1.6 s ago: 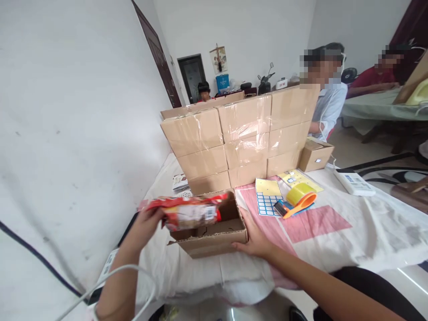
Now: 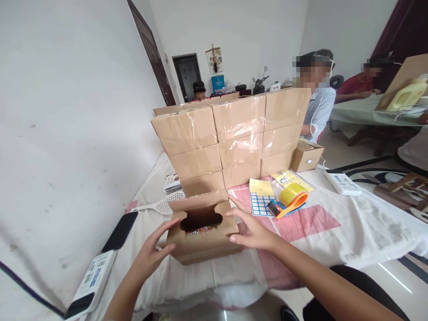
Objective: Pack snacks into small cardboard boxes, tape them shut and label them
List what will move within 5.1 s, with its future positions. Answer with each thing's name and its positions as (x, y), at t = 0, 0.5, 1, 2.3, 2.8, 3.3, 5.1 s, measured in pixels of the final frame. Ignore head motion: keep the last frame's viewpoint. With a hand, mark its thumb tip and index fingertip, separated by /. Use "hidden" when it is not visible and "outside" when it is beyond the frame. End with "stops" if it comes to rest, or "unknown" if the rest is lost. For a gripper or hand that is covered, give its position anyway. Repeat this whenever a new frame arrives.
orange tape dispenser with yellow roll: (289, 201) (289, 201) (288, 203) (291, 242) (291, 243) (284, 240) (292, 226)
left hand: (172, 248)/(178, 219) (209, 239)/(209, 217) (211, 234)/(210, 215) (291, 277)/(278, 253) (304, 275)/(302, 276) (302, 278)/(291, 268) (318, 320)/(298, 302)
right hand: (228, 238)/(223, 214) (243, 221)/(240, 198) (307, 199)/(309, 201) (311, 243)/(297, 237) (317, 235)/(311, 252) (304, 228)/(301, 244) (316, 206)/(300, 215)

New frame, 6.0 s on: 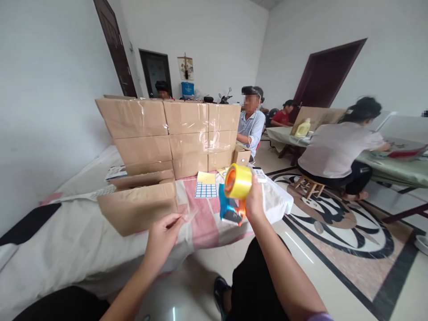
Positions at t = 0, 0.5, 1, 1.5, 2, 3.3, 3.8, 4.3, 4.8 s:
orange tape dispenser with yellow roll: (235, 193) (221, 196) stops
strip of clear tape: (190, 215) (177, 210) (178, 214) (160, 219) (136, 205) (147, 187) (149, 188) (146, 194) (146, 194)
left hand: (184, 219)/(185, 223) (172, 212)/(172, 215) (168, 220)/(171, 224) (159, 221)/(164, 218) (135, 204)/(139, 204) (138, 211)/(138, 193) (147, 214)/(161, 196) (153, 209)/(166, 201) (155, 205)/(166, 198)
right hand: (252, 179)/(236, 184) (217, 190)/(217, 188) unknown

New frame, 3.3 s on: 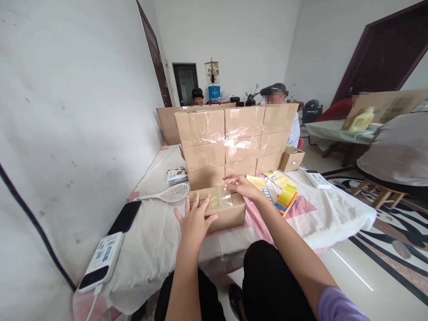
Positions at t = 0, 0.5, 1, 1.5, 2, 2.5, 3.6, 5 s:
left hand: (213, 215)/(209, 197) (223, 219)/(232, 201) (230, 215)/(239, 207) (228, 210)/(234, 203) (237, 212)/(235, 202) (257, 210)/(257, 213) (232, 216)/(234, 218) unknown
right hand: (223, 186)/(225, 190) (222, 191)/(225, 190) (255, 180)/(254, 177) unknown

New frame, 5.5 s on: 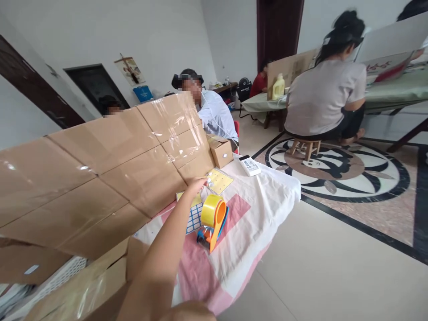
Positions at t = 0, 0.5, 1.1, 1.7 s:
small cardboard box: (84, 290) (84, 290) (102, 301) (102, 301)
left hand: (210, 177)/(209, 181) (200, 172)/(200, 177) (81, 272)/(84, 261) (83, 276)/(90, 264)

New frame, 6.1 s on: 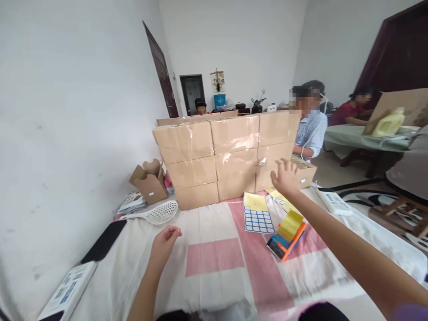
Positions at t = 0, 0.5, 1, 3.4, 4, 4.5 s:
small cardboard box with notched flaps: (149, 183) (149, 183) (132, 181) (189, 242) (181, 231) (181, 230)
white printed snack packet: (132, 203) (132, 203) (132, 203) (193, 234) (189, 233) (189, 233)
left hand: (181, 230)/(180, 233) (159, 244)/(159, 252) (138, 254)/(138, 262) (164, 233)/(171, 233) outside outside
right hand: (271, 173)/(274, 164) (150, 194)/(142, 179) (134, 177)/(133, 175) (226, 227)/(221, 215) (220, 227)/(217, 214) (222, 223)/(218, 214)

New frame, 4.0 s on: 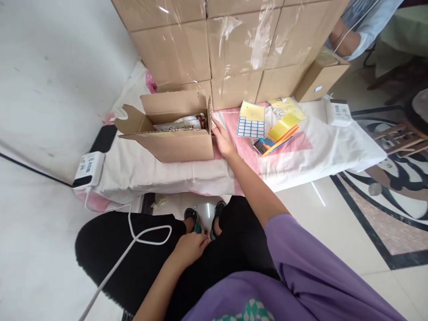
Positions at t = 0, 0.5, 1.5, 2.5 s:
left hand: (207, 237)/(207, 244) (205, 250)/(210, 246) (213, 228)/(211, 229) unknown

